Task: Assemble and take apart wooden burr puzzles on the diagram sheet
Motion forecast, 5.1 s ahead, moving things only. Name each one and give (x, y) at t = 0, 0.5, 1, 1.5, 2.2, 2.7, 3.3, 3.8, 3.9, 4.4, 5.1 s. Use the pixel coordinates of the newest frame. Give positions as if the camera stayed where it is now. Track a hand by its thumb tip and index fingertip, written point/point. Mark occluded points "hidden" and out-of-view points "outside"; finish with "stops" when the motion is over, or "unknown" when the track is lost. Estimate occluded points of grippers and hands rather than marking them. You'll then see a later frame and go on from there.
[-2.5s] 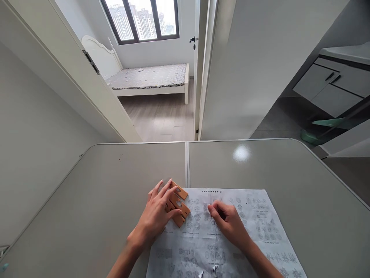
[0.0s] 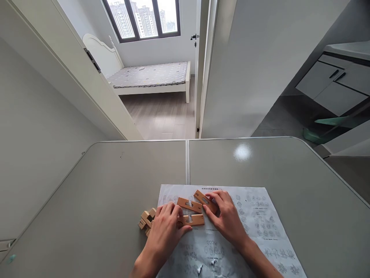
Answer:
flat slotted wooden puzzle slat: (205, 201) (204, 201) (215, 188) (213, 189) (213, 190) (209, 191) (208, 191) (202, 197) stops
flat notched wooden puzzle slat: (193, 220) (201, 217) (210, 200) (208, 199) stops
left hand: (187, 228)/(181, 219) (197, 221)/(192, 233) (207, 207)/(211, 210) (205, 207)/(209, 209) (202, 207)/(207, 210) (201, 207)/(206, 211) (200, 207)/(205, 210) (201, 208)/(206, 212) (201, 208)/(207, 211) (201, 208)/(206, 211) (201, 207)/(204, 214)
right hand: (207, 204)/(205, 198) (209, 204)/(208, 205) (220, 195)/(214, 190) (219, 195)/(212, 188) (219, 200)/(212, 188) (217, 203)/(209, 188) (217, 206)/(208, 190) (213, 210)/(203, 197) stops

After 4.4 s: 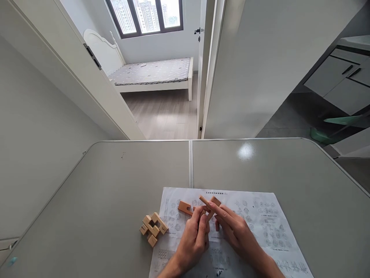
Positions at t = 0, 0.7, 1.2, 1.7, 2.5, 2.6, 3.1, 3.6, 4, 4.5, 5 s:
flat slotted wooden puzzle slat: (208, 204) (207, 204) (202, 208) (223, 241) (209, 207) (208, 206) (204, 215) stops
flat notched wooden puzzle slat: (186, 208) (186, 208) (186, 208) (190, 211) (217, 204) (222, 197) (227, 200) (218, 205) (218, 205) (214, 204) (214, 204)
flat notched wooden puzzle slat: (212, 209) (212, 207) (201, 205) (223, 236) (209, 206) (208, 205) (213, 211) (212, 210) (211, 206) (210, 207) hidden
left hand: (207, 216)/(212, 217) (207, 214)/(209, 221) (194, 215)/(202, 213) (215, 239)/(220, 238) (202, 215)/(207, 214) (204, 216)/(208, 213) (209, 216)/(211, 212) (210, 217)/(212, 209) (209, 217)/(212, 209) stops
right hand: (221, 219)/(208, 203) (218, 219)/(207, 202) (209, 224)/(202, 212) (206, 226)/(197, 214) (221, 209)/(215, 207) (225, 205)/(220, 201) (237, 207)/(226, 197) (229, 215)/(217, 196) (229, 213)/(218, 194) (224, 212)/(213, 195) (222, 210)/(213, 195)

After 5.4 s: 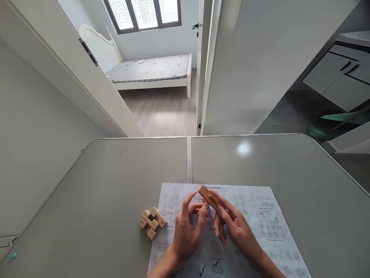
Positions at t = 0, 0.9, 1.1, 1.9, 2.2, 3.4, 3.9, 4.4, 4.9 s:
flat slotted wooden puzzle slat: (204, 207) hidden hidden (196, 211) (198, 212) (240, 184) (252, 187) (249, 182) (249, 182)
flat notched wooden puzzle slat: (210, 199) (207, 203) (208, 204) (205, 205) (204, 206) (236, 184) (249, 184) stops
flat notched wooden puzzle slat: hidden (212, 197) (212, 197) (209, 203) (209, 203) (239, 179) hidden hidden hidden
left hand: (203, 211)/(200, 194) (204, 215)/(204, 195) (203, 216)/(202, 194) (196, 211)/(196, 197) (193, 211)/(194, 198) (193, 210)/(194, 200) (194, 209)/(195, 200) (196, 209)/(196, 201) (197, 210)/(197, 201)
right hand: (218, 206)/(209, 192) (216, 208)/(208, 200) (215, 210)/(208, 204) (215, 211)/(216, 199) (214, 211)/(215, 195) (239, 190)/(237, 186) (253, 189)/(252, 189) (262, 191)/(257, 189) (236, 201)/(236, 201)

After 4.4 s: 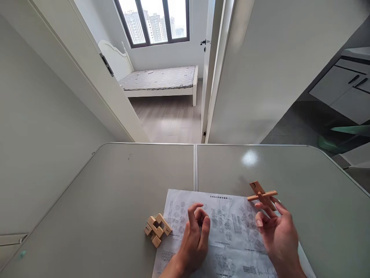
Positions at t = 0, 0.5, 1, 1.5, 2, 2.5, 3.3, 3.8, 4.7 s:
notched light wooden block: (164, 224) (164, 224) (163, 223) (162, 222) (181, 223) (208, 226) stops
notched light wooden block: (156, 227) (156, 227) (155, 228) (155, 229) (174, 229) (201, 232) (200, 226) stops
notched light wooden block: (152, 236) (152, 236) (152, 236) (152, 238) hidden hidden (193, 227) stops
left hand: (204, 217)/(204, 209) (205, 218)/(205, 209) (180, 222)/(173, 208) (166, 227)/(154, 212) (186, 232)/(175, 209) (211, 245)/(210, 210) (200, 242)/(199, 213) (200, 240)/(199, 212) (204, 241)/(200, 211)
right hand: (272, 202)/(268, 200) (246, 212)/(246, 211) (225, 213)/(222, 217) (224, 213)/(222, 216) (223, 212)/(221, 216) (223, 212)/(220, 216) (218, 218)/(216, 220) (217, 218)/(216, 220) (206, 238)/(205, 213)

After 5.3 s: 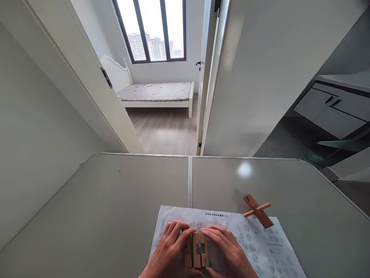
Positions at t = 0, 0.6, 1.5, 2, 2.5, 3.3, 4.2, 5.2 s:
notched light wooden block: (204, 250) (211, 247) (213, 256) (209, 265) (208, 274) (203, 273) (208, 260) (208, 263)
notched light wooden block: (197, 250) (202, 241) stops
notched light wooden block: (188, 253) (187, 245) (196, 253) (199, 265) (205, 271) (202, 270) (213, 263) (214, 271)
left hand: (197, 275)/(196, 234) (190, 266)/(190, 230) outside/(198, 234) (198, 276)/(212, 246) outside/(216, 254) outside/(214, 254) (207, 262)/(214, 255) (212, 266)/(216, 273)
right hand: (208, 264)/(203, 234) (214, 263)/(210, 233) outside/(210, 234) outside/(206, 242) outside/(202, 249) outside/(201, 252) (208, 269)/(208, 243) (212, 274)/(207, 253)

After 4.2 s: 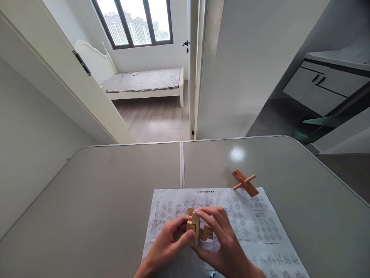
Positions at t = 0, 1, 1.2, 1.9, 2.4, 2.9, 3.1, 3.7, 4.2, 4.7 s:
notched light wooden block: (195, 229) (196, 231) (195, 232) (173, 210) (175, 206) (179, 209) (180, 210) (185, 213) stops
notched light wooden block: (191, 212) (191, 212) (191, 212) (194, 222) (197, 217) (197, 217) (199, 216) (195, 220) (202, 219) (201, 221)
notched light wooden block: (201, 231) (202, 237) (201, 238) (178, 211) (180, 212) (182, 221) (183, 222) (188, 226) (192, 226) (191, 225)
left hand: (194, 230)/(202, 225) (199, 234)/(204, 240) (200, 234)/(204, 242) (173, 209)/(175, 202) (171, 208)/(174, 202) (175, 210)/(182, 202) (176, 211)/(183, 205) (180, 215)/(188, 207) (198, 238)/(191, 207) (196, 234)/(188, 205)
right hand: (197, 237)/(195, 214) (201, 241)/(193, 223) (200, 240)/(192, 224) (196, 233)/(193, 217) (203, 223)/(195, 220) (205, 221)/(199, 220) (204, 221)/(201, 216) (200, 225)/(197, 219) (199, 225)/(198, 227) (206, 220)/(197, 223)

